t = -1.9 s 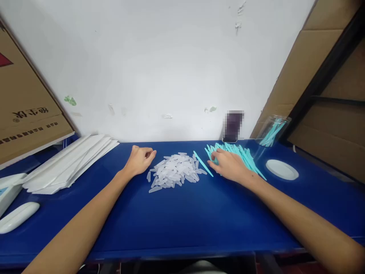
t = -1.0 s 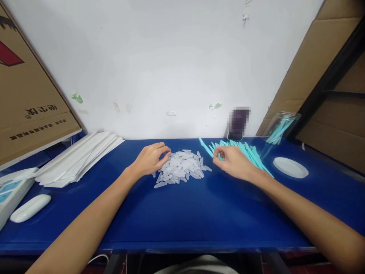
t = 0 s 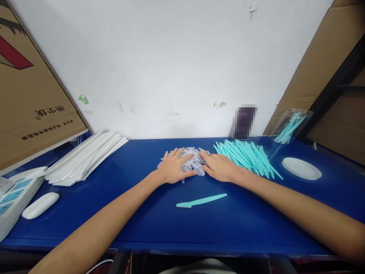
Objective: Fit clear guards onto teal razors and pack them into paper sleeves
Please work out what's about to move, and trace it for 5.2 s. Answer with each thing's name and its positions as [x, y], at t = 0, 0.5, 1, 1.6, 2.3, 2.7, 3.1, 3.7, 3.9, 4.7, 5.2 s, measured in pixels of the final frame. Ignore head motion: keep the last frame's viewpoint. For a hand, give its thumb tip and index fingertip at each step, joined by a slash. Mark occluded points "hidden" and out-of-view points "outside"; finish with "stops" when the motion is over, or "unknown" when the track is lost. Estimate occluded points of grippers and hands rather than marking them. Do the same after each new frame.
pile of clear guards: [185, 162] [186, 154] [189, 153] [185, 155] [180, 156] stops
small bunch of teal razors: hidden hidden hidden hidden [199, 185] [198, 189] [199, 190] [198, 192] [200, 191] [206, 191] [206, 191]
left hand: [199, 173]/[194, 155] [187, 153]/[185, 150] [188, 157]/[190, 150] [177, 146]/[179, 143] [178, 171]/[175, 175] [183, 180]/[180, 182] [185, 179]/[182, 182] [194, 209]/[195, 182] [198, 206]/[197, 180] [190, 186]/[198, 184] [194, 199]/[201, 186]
right hand: [203, 164]/[201, 159] [206, 143]/[203, 145] [222, 157]/[231, 158] [226, 158]/[231, 163] [205, 188]/[207, 189] [205, 186]/[207, 189] [207, 184]/[209, 187] [204, 185]/[207, 190] [203, 186]/[205, 188] [225, 153]/[228, 154] [230, 156]/[238, 158]

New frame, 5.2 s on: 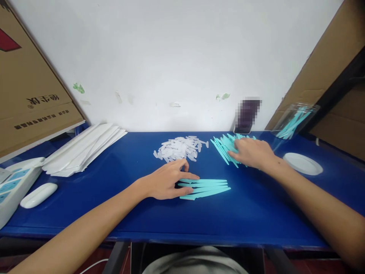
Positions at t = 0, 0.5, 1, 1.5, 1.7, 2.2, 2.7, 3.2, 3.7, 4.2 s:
teal razor: [205, 194] [208, 199] stops
small bunch of teal razors: [205, 185] [208, 191] [206, 193] stops
small bunch of teal razors: hidden hidden [201, 175] [202, 183] [202, 181] stops
left hand: [194, 192]/[200, 179] [198, 208]/[206, 185] [178, 157]/[182, 156] [186, 171]/[188, 170] [187, 174]/[189, 173] [187, 175]/[191, 170] [188, 173]/[193, 168] [187, 169]/[191, 167] [186, 168]/[190, 166] [183, 165]/[189, 165]
right hand: [230, 150]/[238, 153] [232, 147]/[236, 153] [207, 177]/[213, 180] [206, 182]/[212, 183] [208, 178]/[212, 179] [206, 172]/[210, 171] [222, 153]/[226, 154] [219, 151]/[224, 155] [221, 158]/[228, 162] [225, 157]/[234, 163]

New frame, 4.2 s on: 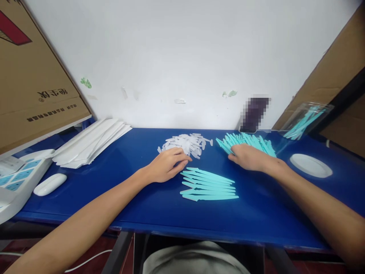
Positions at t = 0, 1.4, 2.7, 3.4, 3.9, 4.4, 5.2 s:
small bunch of teal razors: [228, 149] [205, 169] hidden hidden hidden hidden hidden
teal razor: hidden hidden [206, 167] [206, 167] [206, 167] [206, 167] [207, 155]
clear razor guard: hidden hidden [179, 155] [187, 157] hidden hidden hidden
left hand: [187, 161]/[192, 162] [181, 160]/[185, 159] [183, 156]/[180, 156] [190, 161]/[191, 158] [177, 160]/[180, 157] [177, 160]/[176, 159] [179, 162]/[179, 162]
right hand: [229, 155]/[237, 162] [212, 169]/[215, 171] [210, 159]/[205, 158] [208, 159]/[204, 158] [213, 158]/[214, 161] [211, 164]/[211, 165] [213, 156]/[212, 160]

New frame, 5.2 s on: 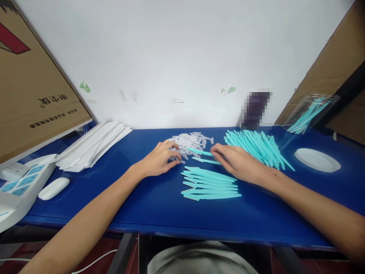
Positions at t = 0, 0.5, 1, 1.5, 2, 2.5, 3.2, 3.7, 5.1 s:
teal razor: [208, 154] [207, 160] [206, 162] [206, 162] [205, 165] hidden hidden hidden hidden
teal razor: hidden hidden hidden [206, 171] [206, 171] [209, 162] [208, 157] [209, 154] [207, 161]
left hand: [180, 162]/[181, 162] [181, 160]/[183, 161] [186, 162]/[187, 164] [184, 157]/[187, 157] [182, 161]/[185, 163] [182, 163]/[181, 164] [186, 161]/[185, 163] [185, 157]/[184, 159] [181, 160]/[182, 161]
right hand: [213, 154]/[214, 158] [214, 161]/[212, 162] [211, 163]/[207, 164] [213, 161]/[214, 165] [214, 172]/[217, 177] [220, 160]/[222, 165] [215, 158]/[217, 161] [218, 153]/[219, 156] [216, 174]/[218, 176]

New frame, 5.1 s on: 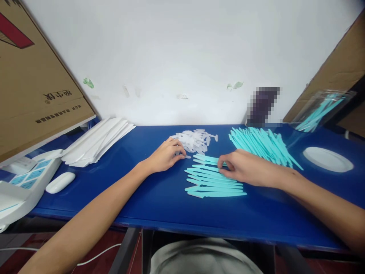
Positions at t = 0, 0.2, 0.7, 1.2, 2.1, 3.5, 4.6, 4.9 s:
teal razor: [210, 168] [211, 168] [210, 157] [212, 156] [211, 158] hidden hidden hidden
teal razor: hidden hidden hidden hidden [211, 174] [210, 166] stops
left hand: [185, 157]/[185, 158] [185, 155]/[185, 157] [182, 149]/[188, 147] [189, 147]/[185, 146] [195, 157]/[200, 153] [182, 166]/[180, 165] [188, 154]/[189, 153] [171, 150]/[177, 152]
right hand: [220, 171]/[222, 174] [220, 170]/[223, 173] [219, 161]/[221, 164] [219, 157]/[221, 162] [217, 158]/[217, 160] [218, 167]/[218, 169] [217, 162]/[217, 164] [215, 174]/[217, 175]

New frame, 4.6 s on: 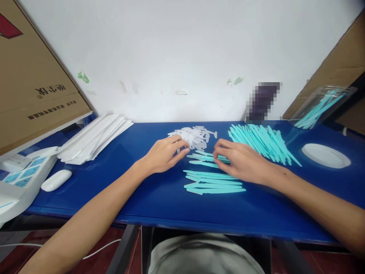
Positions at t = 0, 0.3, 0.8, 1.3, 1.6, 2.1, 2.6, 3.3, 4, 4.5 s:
teal razor: [210, 174] [210, 174] [211, 170] [208, 160] [210, 158] [210, 155] [210, 156] hidden hidden hidden
teal razor: hidden hidden hidden hidden hidden hidden [212, 177] [210, 170] [209, 163] [209, 158]
clear razor guard: hidden hidden hidden hidden hidden hidden hidden [168, 154] [186, 163] [188, 156]
left hand: [187, 151]/[188, 150] [170, 147]/[176, 149] [181, 156]/[179, 157] [176, 150]/[185, 148] [183, 150]/[185, 151] [187, 149]/[186, 150] [186, 145]/[184, 149] [166, 154]/[169, 156] [185, 165]/[180, 165] [186, 158]/[184, 160]
right hand: [217, 159]/[217, 161] [215, 171]/[216, 172] [219, 172]/[222, 174] [220, 166]/[220, 168] [220, 161]/[223, 164] [219, 156]/[223, 161] [217, 158]/[220, 161] [216, 176]/[217, 180] [215, 161]/[215, 163] [216, 158]/[217, 161]

